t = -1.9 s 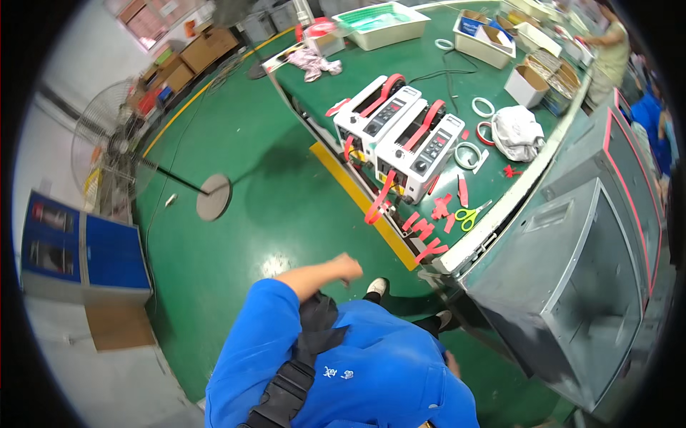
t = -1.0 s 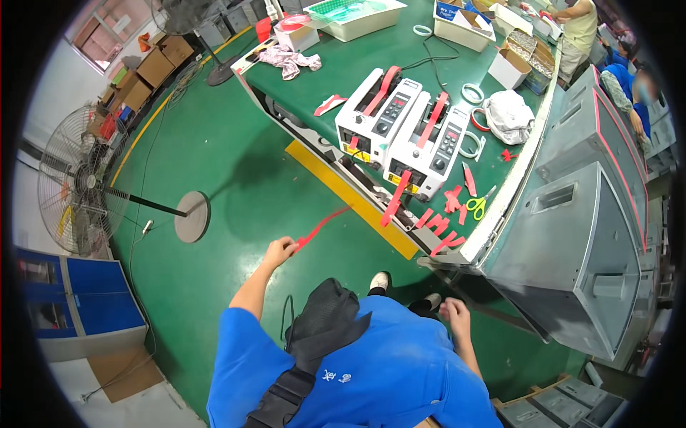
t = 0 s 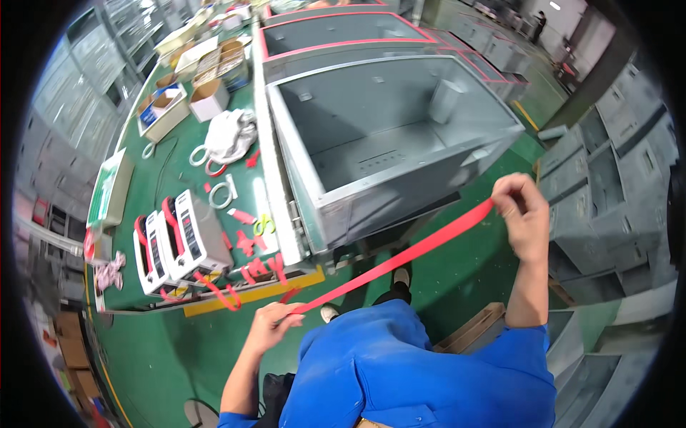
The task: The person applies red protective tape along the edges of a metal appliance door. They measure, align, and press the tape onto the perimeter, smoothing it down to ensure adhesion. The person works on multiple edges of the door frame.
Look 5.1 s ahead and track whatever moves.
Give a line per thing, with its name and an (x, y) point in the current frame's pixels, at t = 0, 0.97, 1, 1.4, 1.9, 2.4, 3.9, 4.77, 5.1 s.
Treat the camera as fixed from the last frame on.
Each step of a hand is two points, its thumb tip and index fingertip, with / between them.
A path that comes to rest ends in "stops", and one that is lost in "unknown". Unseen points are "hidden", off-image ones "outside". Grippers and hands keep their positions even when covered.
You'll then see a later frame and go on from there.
long red tape strip: (399, 260) (463, 136) (462, 138) (456, 143) (452, 149) (453, 153) stops
left hand: (300, 318)/(302, 307) (272, 202)/(272, 206) (269, 202)/(269, 206) (256, 207)/(257, 210) (249, 209)/(249, 212) (257, 214)/(254, 214) (257, 215)/(255, 218) (265, 213)/(264, 223) (266, 217)/(264, 221)
right hand: (495, 196)/(499, 195) (523, 113)/(521, 113) (521, 114)/(520, 115) (518, 120)/(518, 121) (514, 125)/(514, 127) stops

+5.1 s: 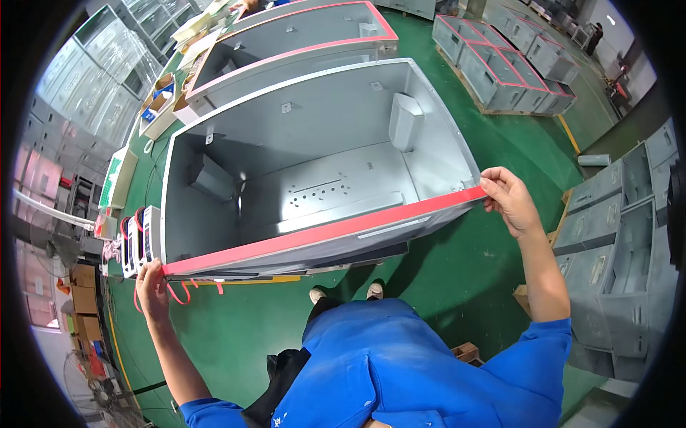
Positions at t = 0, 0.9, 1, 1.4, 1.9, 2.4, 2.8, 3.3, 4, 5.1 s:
long red tape strip: (322, 233) (318, 233) (317, 234) (308, 238) (300, 244) (294, 245) (289, 246) (286, 246) (272, 246) (269, 245)
left hand: (156, 264)/(154, 267) (160, 264)/(158, 270) (162, 266)/(158, 270) (165, 265)/(161, 269) (168, 267)/(164, 273) (170, 266)/(166, 270) (169, 265)/(166, 270) (170, 264)/(166, 270) (170, 261)/(169, 268) (176, 262)/(174, 266)
right hand: (483, 179)/(482, 178) (487, 179)/(484, 177) (487, 179)/(485, 178) (494, 178)/(491, 178) (457, 220)/(464, 200) (388, 239)/(376, 211) (390, 237)/(372, 212) (392, 240)/(372, 211) (303, 259)/(279, 236) (310, 255)/(287, 232)

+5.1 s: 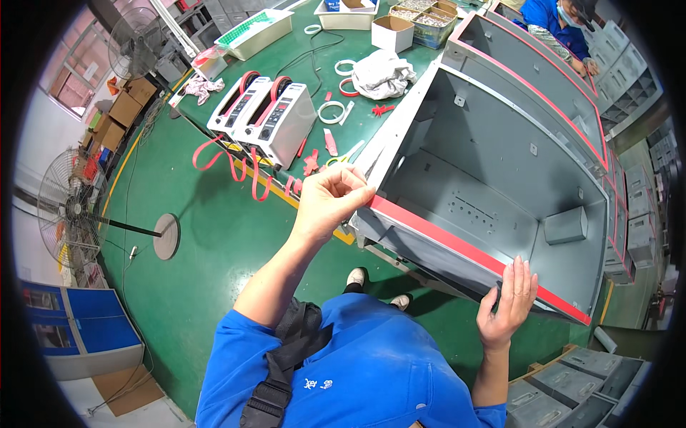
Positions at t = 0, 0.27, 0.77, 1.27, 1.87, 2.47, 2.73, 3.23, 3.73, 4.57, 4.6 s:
gray open metal cabinet box: (477, 193) (477, 193) (477, 193) (477, 193) (477, 193) (483, 211) (479, 209) (481, 225) (495, 221) stops
long red tape strip: (477, 256) (476, 255) (476, 255) (473, 252) (463, 246) (515, 321) stops
left hand: (372, 192)/(364, 194) (372, 193)/(363, 195) (372, 193)/(365, 195) (375, 199)/(365, 174) (340, 187)/(341, 176) (392, 174)/(401, 172) (394, 201)/(404, 200) (426, 292)/(453, 272) (417, 214)/(452, 189) (420, 224)/(436, 190) (421, 224)/(436, 190)
right hand: (501, 289)/(512, 265) (502, 289)/(512, 265) (502, 288)/(513, 266) (502, 290)/(513, 265) (355, 223)/(358, 194) (571, 318)/(586, 314) (588, 311)/(599, 306) (552, 314)/(570, 305) (349, 315)/(375, 309) (404, 326)/(419, 321) (405, 326)/(420, 318)

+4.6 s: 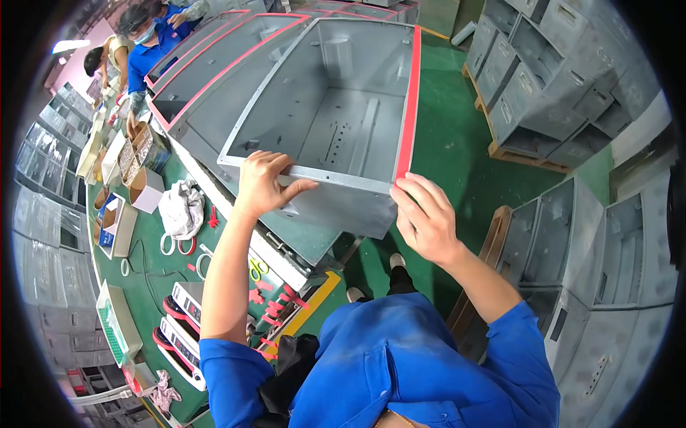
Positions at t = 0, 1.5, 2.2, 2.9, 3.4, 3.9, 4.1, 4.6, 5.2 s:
gray open metal cabinet box: (330, 126) (330, 129) (327, 128) (365, 145) (407, 126) (363, 126) (333, 141) (315, 138) (311, 136)
left hand: (314, 187)/(288, 170) (314, 187)/(285, 170) (315, 187)/(284, 173) (353, 224)/(347, 170) (347, 123)/(349, 99) (385, 162)/(371, 154) (391, 166)/(373, 166) (392, 125)/(373, 108) (226, 390)/(226, 401)
right hand: (406, 206)/(397, 189) (394, 188)/(413, 150) (411, 182)/(419, 158) (417, 243)/(391, 241) (479, 193)/(456, 199) (480, 147)/(465, 157) (467, 131)/(455, 142) (430, 94)/(427, 104) (377, 208)/(378, 211)

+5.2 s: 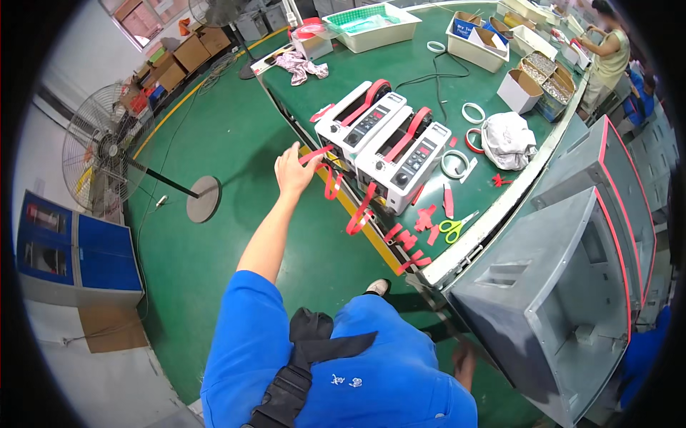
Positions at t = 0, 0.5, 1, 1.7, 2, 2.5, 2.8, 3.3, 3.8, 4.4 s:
long red tape strip: (327, 171) (259, 289) (430, 335) (497, 404) (530, 399) (570, 392) (573, 383) (565, 381) (559, 378) (572, 376)
left hand: (316, 157)/(300, 152) (228, 248)/(228, 256) (381, 356)/(383, 350) (417, 314)/(420, 310) (463, 264)/(461, 261) (517, 258)/(511, 256) (513, 243)/(512, 242) (497, 245)/(494, 246) (491, 233)/(487, 234) (502, 228)/(501, 225)
right hand: (467, 345)/(463, 343) (411, 292)/(412, 282) (410, 363)/(417, 357) outside outside outside (582, 422)/(581, 421) (577, 418)/(575, 418) (572, 418)/(570, 417) (584, 416)/(581, 415)

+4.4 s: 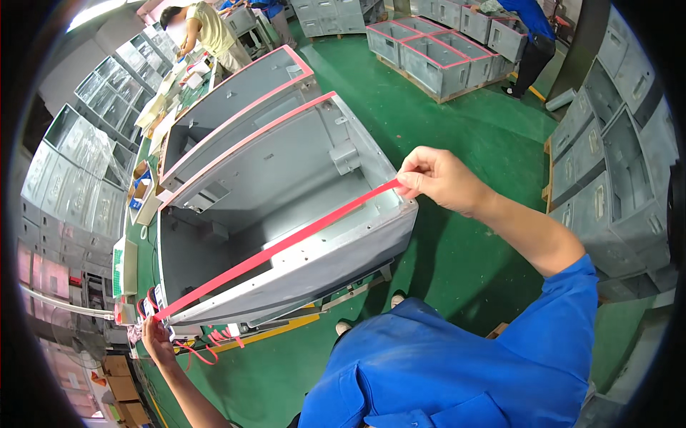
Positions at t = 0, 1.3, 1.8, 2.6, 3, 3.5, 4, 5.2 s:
long red tape strip: (279, 247) (293, 263) (293, 263) (294, 267) (293, 265) (294, 266) (294, 266) (291, 270)
left hand: (148, 317)/(149, 316) (159, 319)/(159, 322) (159, 319)/(158, 322) (159, 318)/(159, 323) (159, 319)/(159, 322) (160, 320)/(160, 322) (159, 320)/(158, 323) (164, 321)/(164, 325)
right hand: (400, 178)/(402, 181) (409, 201)/(413, 201) (410, 202)/(414, 201) unknown

